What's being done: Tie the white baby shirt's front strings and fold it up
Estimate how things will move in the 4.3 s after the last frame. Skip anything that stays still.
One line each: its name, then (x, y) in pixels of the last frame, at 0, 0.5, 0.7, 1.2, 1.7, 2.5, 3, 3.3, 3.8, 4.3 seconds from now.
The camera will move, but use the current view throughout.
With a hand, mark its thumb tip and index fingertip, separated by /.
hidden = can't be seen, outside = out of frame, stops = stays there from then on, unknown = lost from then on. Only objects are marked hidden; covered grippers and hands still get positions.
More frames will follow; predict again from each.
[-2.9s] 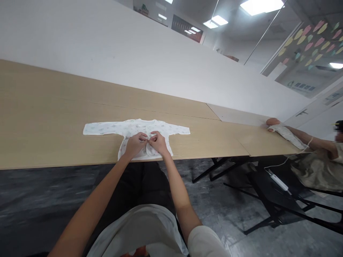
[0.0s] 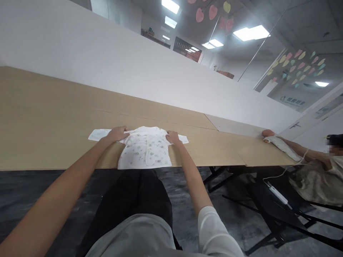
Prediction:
white patterned baby shirt: (146, 146) (149, 110) (147, 126) (147, 144) (146, 143) (145, 143) (145, 139) (145, 138) (146, 139) (146, 142)
left hand: (129, 135)/(128, 133) (119, 102)/(116, 99) (118, 125)/(115, 123) (97, 147)/(106, 141) (83, 147)/(91, 138) (92, 142)/(92, 141) stops
right hand: (167, 136)/(166, 136) (180, 110)/(180, 113) (176, 126)/(177, 128) (185, 148)/(183, 148) (193, 147)/(192, 145) (164, 137)/(165, 132) (144, 145)/(142, 144) (140, 146)/(138, 143) (142, 147)/(138, 143) (137, 150)/(137, 152)

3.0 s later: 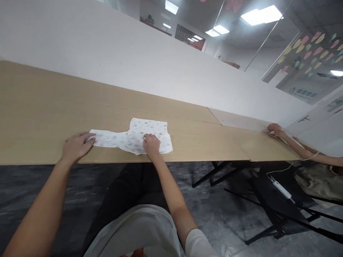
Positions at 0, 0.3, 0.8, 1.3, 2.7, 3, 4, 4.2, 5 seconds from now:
left hand: (94, 136)/(94, 135) (94, 136)/(94, 135) (95, 136)/(95, 135) (95, 137)/(95, 136) (153, 133)/(152, 130) (149, 145)/(151, 143) (128, 150)/(135, 147) (128, 150)/(136, 146) (121, 144)/(126, 138)
right hand: (146, 139)/(143, 138) (142, 140)/(140, 138) (144, 141)/(140, 137) (138, 144)/(138, 147) (156, 130)/(151, 135) (155, 138)/(154, 136) (160, 140)/(158, 134) (160, 139)/(158, 134) (168, 140)/(163, 138)

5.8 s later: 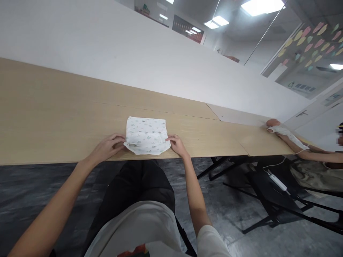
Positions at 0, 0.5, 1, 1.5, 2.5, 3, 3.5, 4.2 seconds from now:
white patterned baby shirt: (147, 136) (147, 129) (148, 130) stops
left hand: (126, 145)/(127, 143) (128, 125)/(128, 126) (132, 128)/(128, 117) (134, 128)/(124, 115) (129, 128)/(125, 120) (131, 129)/(132, 121) unknown

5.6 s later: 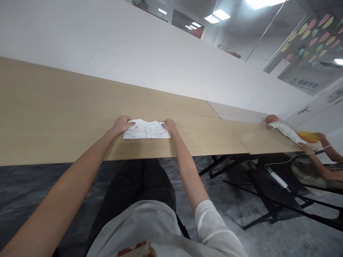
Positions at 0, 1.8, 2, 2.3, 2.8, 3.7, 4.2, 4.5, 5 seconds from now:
white patterned baby shirt: (147, 130) (148, 136) (148, 138) (147, 138) (146, 138) stops
left hand: (135, 123)/(133, 122) (105, 118)/(98, 117) unknown
right hand: (163, 125)/(162, 124) (178, 121)/(181, 122) (177, 122)/(181, 123) (184, 127)/(186, 128) (184, 124)/(183, 120) (150, 125)/(149, 127) (150, 122)/(149, 122) stops

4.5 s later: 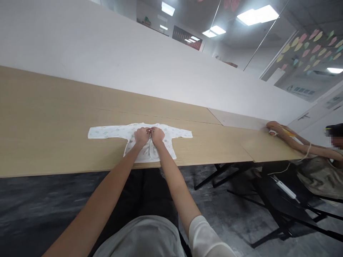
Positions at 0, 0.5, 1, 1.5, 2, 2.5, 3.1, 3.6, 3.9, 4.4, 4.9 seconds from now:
left hand: (149, 130)/(149, 130) (148, 130)/(148, 131) (147, 130)/(148, 131) (147, 130)/(148, 130) (148, 130)/(149, 131) (148, 130)/(149, 131) (148, 132)/(151, 132) (149, 136)/(150, 137) stops
right hand: (152, 129)/(151, 129) (153, 130)/(150, 130) (154, 131)/(150, 129) (153, 130)/(150, 128) (153, 130)/(151, 128) (153, 130)/(150, 128) (155, 129)/(154, 126) (154, 131)/(153, 130) (153, 137)/(151, 138) (154, 136)/(152, 137) (153, 134)/(152, 132)

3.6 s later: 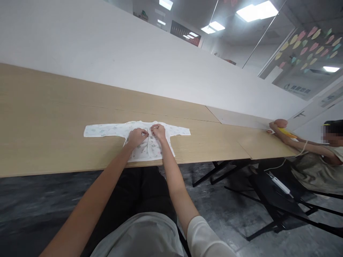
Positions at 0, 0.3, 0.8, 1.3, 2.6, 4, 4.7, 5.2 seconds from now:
left hand: (147, 134)/(148, 135) (148, 134)/(148, 135) (148, 133)/(148, 135) (148, 133)/(150, 134) (147, 143)/(147, 143) (144, 130)/(147, 129) (147, 128)/(147, 128) (146, 128)/(148, 128)
right hand: (152, 129)/(151, 127) (151, 135)/(150, 136) (152, 134)/(150, 135) (151, 132)/(150, 130) (151, 144)/(149, 140) (146, 128)/(147, 129) (152, 129)/(149, 126) (152, 129)/(148, 126)

